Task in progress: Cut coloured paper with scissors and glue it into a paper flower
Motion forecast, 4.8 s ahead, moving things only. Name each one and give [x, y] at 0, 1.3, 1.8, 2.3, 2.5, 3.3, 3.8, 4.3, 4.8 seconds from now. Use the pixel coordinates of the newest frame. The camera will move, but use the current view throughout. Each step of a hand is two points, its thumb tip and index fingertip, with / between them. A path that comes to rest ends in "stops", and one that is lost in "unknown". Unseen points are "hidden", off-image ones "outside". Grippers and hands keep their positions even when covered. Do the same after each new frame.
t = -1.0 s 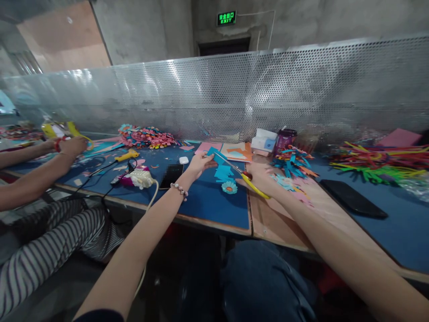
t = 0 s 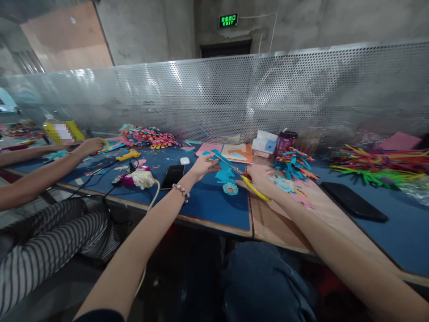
yellow-handled scissors: [244, 179] [253, 171] [247, 161] [243, 167] stops
small blue paper piece: [215, 156] [210, 163] stops
left hand: [221, 160]/[219, 159] [203, 168]/[202, 162] [209, 169]/[205, 167] [212, 165]/[205, 159] [218, 171]/[215, 161] [225, 177]/[226, 172] [219, 173]/[222, 171] [228, 181]/[230, 178] [231, 181]/[235, 179]
right hand: [238, 181]/[247, 180] [251, 168]/[255, 168] [246, 160]/[252, 163] [243, 163]/[249, 161] [239, 162]/[242, 159] unknown

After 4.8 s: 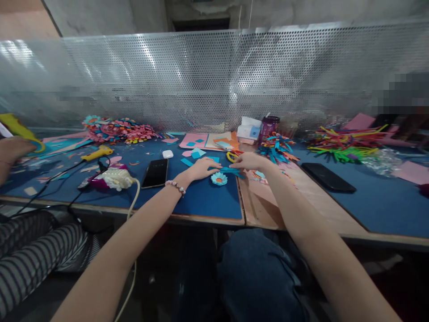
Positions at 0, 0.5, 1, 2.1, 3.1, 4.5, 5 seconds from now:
bunch of blue paper strips: [221, 167] [221, 167] [221, 168] [220, 166] [222, 168] [228, 169] [225, 153]
left hand: [219, 171]/[223, 168] [220, 171]/[224, 169] [217, 169]/[221, 167] [219, 171]/[223, 166] [224, 171]/[226, 171] [227, 173]/[230, 173] [221, 156]/[222, 150]
right hand: [229, 167]/[237, 170] [230, 167]/[239, 171] [232, 174]/[241, 177] [231, 172]/[230, 167] [230, 177]/[235, 174] [232, 177]/[240, 177] [229, 158]/[235, 162]

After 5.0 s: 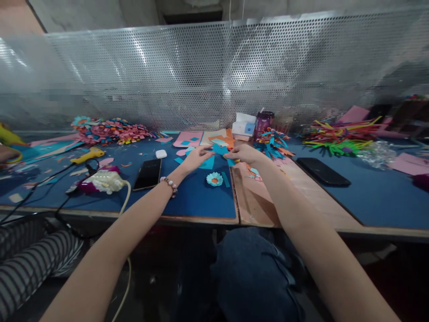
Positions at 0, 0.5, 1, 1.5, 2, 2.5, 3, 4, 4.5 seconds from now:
bunch of blue paper strips: [219, 151] [209, 147] [209, 150] [207, 153] [205, 152] [206, 153] [210, 152] [210, 154] [210, 157]
left hand: [214, 154]/[215, 148] [213, 150]/[211, 155] [213, 153]/[208, 156] [212, 153]/[206, 156] [209, 149]/[204, 152] [204, 145]/[202, 148] [212, 156]/[209, 158] [211, 157]/[207, 162] [213, 160]/[208, 164]
right hand: [223, 156]/[229, 160] [211, 154]/[218, 158] [210, 158]/[218, 162] [209, 163]/[221, 163] [209, 162]/[219, 164] [212, 161]/[219, 164] [212, 158]/[223, 161] [215, 157]/[219, 159] [215, 156]/[217, 162]

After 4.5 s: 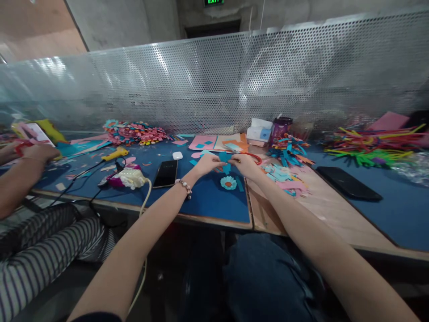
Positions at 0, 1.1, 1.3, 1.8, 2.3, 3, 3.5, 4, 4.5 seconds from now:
left hand: [228, 164]/[222, 167] [225, 165]/[223, 169] [224, 165]/[223, 170] [223, 166]/[226, 167] [228, 165]/[228, 166] [227, 162]/[230, 164] [224, 158]/[228, 158] [223, 156]/[227, 156] [225, 155]/[230, 155]
right hand: [230, 161]/[232, 166] [230, 162]/[229, 168] [230, 163]/[228, 168] [226, 162]/[229, 168] [228, 157]/[227, 160] [230, 154]/[228, 155] [234, 182]/[250, 180] [236, 162]/[244, 165] [230, 150]/[230, 153]

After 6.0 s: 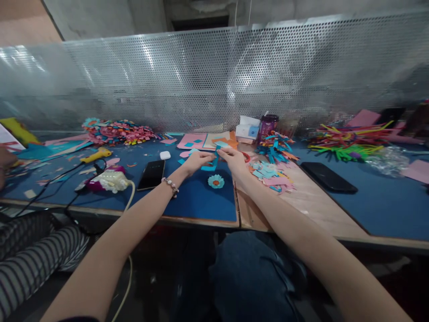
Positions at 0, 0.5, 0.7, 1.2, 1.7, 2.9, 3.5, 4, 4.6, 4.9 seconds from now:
left hand: [216, 158]/[219, 158] [214, 164]/[214, 167] [214, 164]/[212, 168] [214, 164]/[213, 167] [213, 164]/[212, 167] [218, 158]/[220, 162] [217, 156]/[217, 159] stops
right hand: [218, 151]/[218, 153] [215, 160]/[215, 160] [218, 162]/[215, 163] [217, 166]/[215, 167] [216, 165]/[215, 165] [217, 153]/[217, 156] [216, 154]/[215, 156] [219, 152]/[218, 154] [219, 152]/[218, 154] [223, 150]/[222, 152]

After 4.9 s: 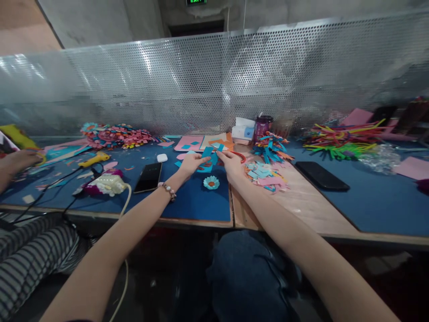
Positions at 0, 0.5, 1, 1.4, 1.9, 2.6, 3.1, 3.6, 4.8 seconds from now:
right hand: [218, 151]/[218, 154] [221, 148]/[221, 150] [215, 153]/[216, 154] [214, 154]/[215, 155] [214, 152]/[214, 155] [210, 156]/[211, 157] [214, 151]/[214, 145] [215, 152]/[209, 146] [220, 158]/[212, 147]

